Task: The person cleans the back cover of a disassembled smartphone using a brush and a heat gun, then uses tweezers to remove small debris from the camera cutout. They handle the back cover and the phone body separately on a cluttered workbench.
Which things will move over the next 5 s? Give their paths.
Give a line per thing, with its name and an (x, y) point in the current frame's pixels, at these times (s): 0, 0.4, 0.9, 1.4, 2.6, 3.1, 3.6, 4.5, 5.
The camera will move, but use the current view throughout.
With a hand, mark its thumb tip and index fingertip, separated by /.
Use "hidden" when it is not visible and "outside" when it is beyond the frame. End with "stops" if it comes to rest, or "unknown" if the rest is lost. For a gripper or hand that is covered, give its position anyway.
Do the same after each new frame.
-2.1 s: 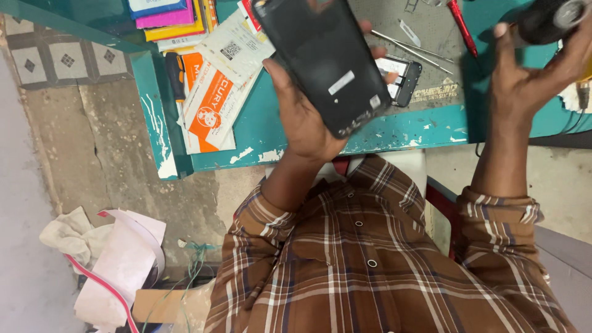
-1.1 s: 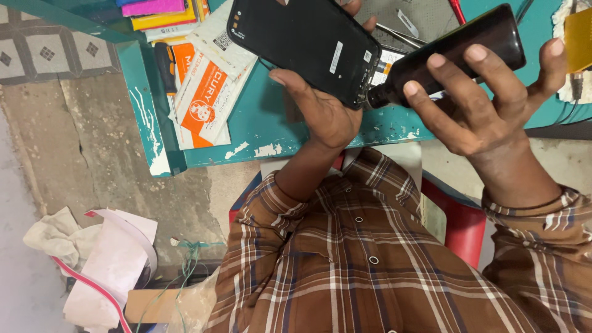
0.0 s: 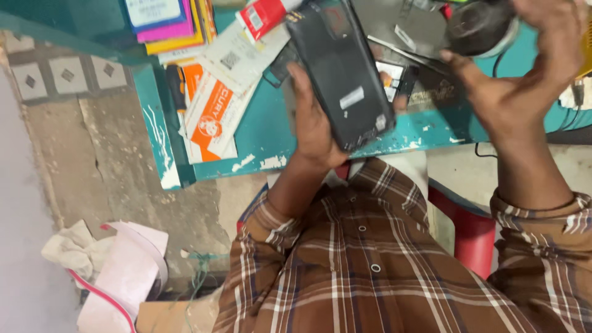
black phone back cover: (340, 72) (386, 114) (391, 118) (385, 115) (352, 124) (365, 138) (368, 133) (369, 142) (371, 133)
dark bottle: (483, 26) (477, 29) (472, 38) (489, 30) hidden hidden hidden (515, 24) (515, 24)
left hand: (291, 75)/(356, 58) (336, 90)/(411, 102) (345, 101)/(408, 112) (332, 96)/(405, 101) (308, 109)/(364, 91) (324, 122)/(384, 116) (327, 111)/(393, 112) (335, 120)/(390, 122) (337, 115)/(391, 116)
right hand: (466, 62)/(498, 18) (504, 56)/(484, 27) (476, 62)/(459, 42) (493, 61)/(475, 36) unknown

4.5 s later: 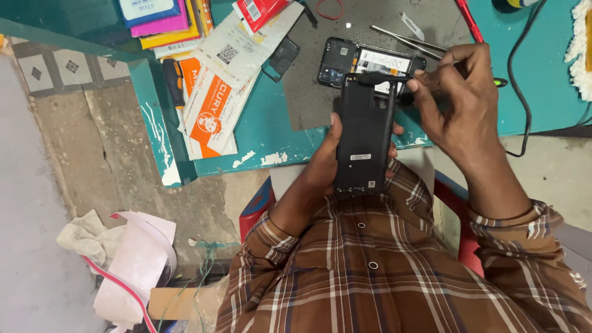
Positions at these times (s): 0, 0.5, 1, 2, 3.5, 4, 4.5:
black phone back cover: (364, 135) (367, 127) (347, 97) (308, 95) (300, 83) (293, 54) (314, 72)
green and black brush: (430, 81) (435, 76) (442, 76) (376, 130) (373, 131) (420, 147) (421, 134)
left hand: (330, 113)/(386, 114) (331, 109)/(387, 108) (309, 86)/(368, 78) (321, 133)/(296, 60) (298, 123)/(294, 50) (258, 78)/(296, 29) (264, 78)/(322, 35)
right hand: (407, 81)/(423, 84) (406, 79)/(422, 82) (422, 81)/(437, 79) (365, 133)/(370, 131) (361, 130)/(371, 127) (414, 129)/(409, 126) (428, 129)/(428, 128)

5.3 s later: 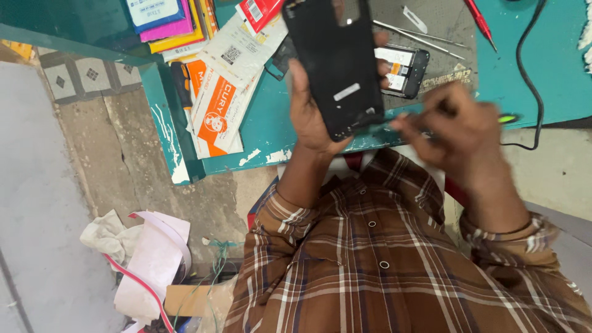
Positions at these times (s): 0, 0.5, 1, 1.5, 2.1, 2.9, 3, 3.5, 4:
black phone back cover: (335, 61) (338, 61) (368, 82) (380, 83) (356, 72) (364, 69) (358, 60) (358, 63) (313, 57)
green and black brush: (435, 120) (430, 120) (436, 70) (499, 44) (457, 88) (425, 89) (416, 100) (403, 107) (416, 119)
left hand: (288, 62)/(357, 32) (290, 65)/(352, 29) (334, 84)/(380, 68) (337, 77)/(394, 67) (323, 81)/(338, 48) (343, 84)/(363, 51) (335, 82)/(369, 53) (326, 79)/(360, 38) (277, 67)/(307, 22)
right hand: (383, 127)/(400, 125) (391, 119)/(408, 117) (404, 65)/(412, 64) (432, 44)/(443, 43) (410, 80)/(424, 85) (386, 71)/(393, 71) (376, 85)/(381, 80) (374, 101)/(379, 94) (384, 117)/(385, 109)

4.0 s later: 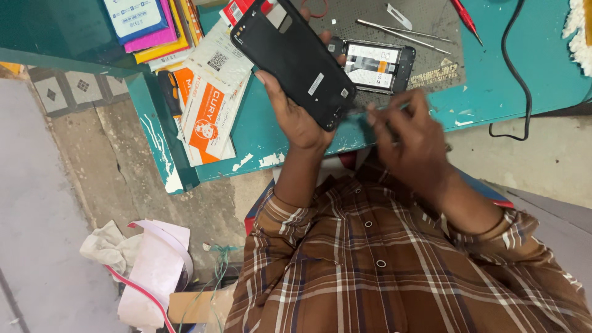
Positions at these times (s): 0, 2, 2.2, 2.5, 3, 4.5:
black phone back cover: (293, 63) (365, 144) (366, 150) (365, 154) (369, 152) (314, 101)
dark bottle: hidden hidden hidden (489, 21) (472, 37) (492, 55)
green and black brush: (393, 125) (450, 43) stops
left hand: (257, 75)/(285, 28) (315, 144)/(373, 99) (319, 151)/(372, 81) (330, 154)/(385, 96) (341, 154)/(384, 96) (338, 141)/(317, 63)

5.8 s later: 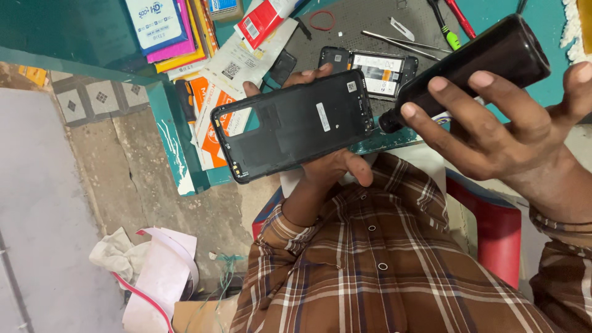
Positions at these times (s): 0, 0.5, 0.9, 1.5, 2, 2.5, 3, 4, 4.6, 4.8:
black phone back cover: (293, 126) (308, 125) (312, 129) (294, 136) (279, 122) (269, 137) (289, 168) (268, 131) (346, 108) (368, 124)
dark bottle: (467, 72) (475, 54) (477, 45) hidden hidden outside stops
green and black brush: (450, 37) (450, 37) (450, 37) (450, 37) (475, 37) (424, 79) (356, 144) (371, 142) (431, 110) (431, 121)
left hand: (363, 191)/(256, 91) (378, 189)/(285, 82) (378, 194)/(290, 86) (337, 182)/(283, 93) (261, 156)/(279, 81) (264, 168)/(277, 94) (322, 212)/(277, 119) (271, 176)/(272, 84) (338, 103)/(369, 71) (362, 133)/(353, 57)
right hand: (433, 115)/(416, 105) (425, 103)/(412, 86) (425, 90)/(416, 71) unknown

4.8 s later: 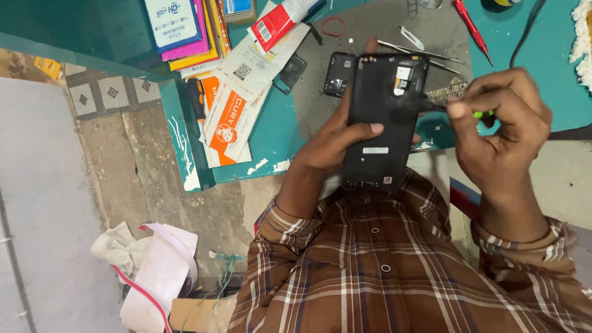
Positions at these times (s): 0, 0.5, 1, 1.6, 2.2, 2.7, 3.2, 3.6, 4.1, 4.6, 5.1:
black phone back cover: (385, 122) (378, 124) (324, 121) (355, 135) (393, 150) (393, 171) (394, 172) (396, 170) (342, 153) (340, 158) (336, 162)
green and black brush: (467, 111) (454, 86) (471, 35) (460, 37) (460, 37) (460, 37) (460, 37) (460, 37) (460, 37) (460, 37) hidden
metal tweezers: (424, 55) (424, 55) (424, 55) (411, 32) (519, 53) (502, 86) (503, 89) (502, 86) (449, 35) (426, 20) hidden
left hand: (379, 131)/(372, 55) (376, 142)/(376, 66) (327, 130)/(328, 79) (354, 148)/(355, 81) (391, 157)/(408, 104) (387, 181)/(409, 119) (389, 182)/(413, 125) (389, 183)/(410, 119) (341, 160)/(331, 88) (334, 167)/(328, 93) (329, 171)/(325, 99)
right hand: (449, 107)/(463, 110) (417, 77)/(441, 77) (493, 52)/(486, 38) (447, 71)/(442, 31) (467, 71)/(510, 46) (444, 96)/(482, 80) (441, 95)/(480, 79) (464, 87)/(498, 72) (453, 64)/(472, 68) (426, 44)/(435, 36) (408, 36)/(416, 27)

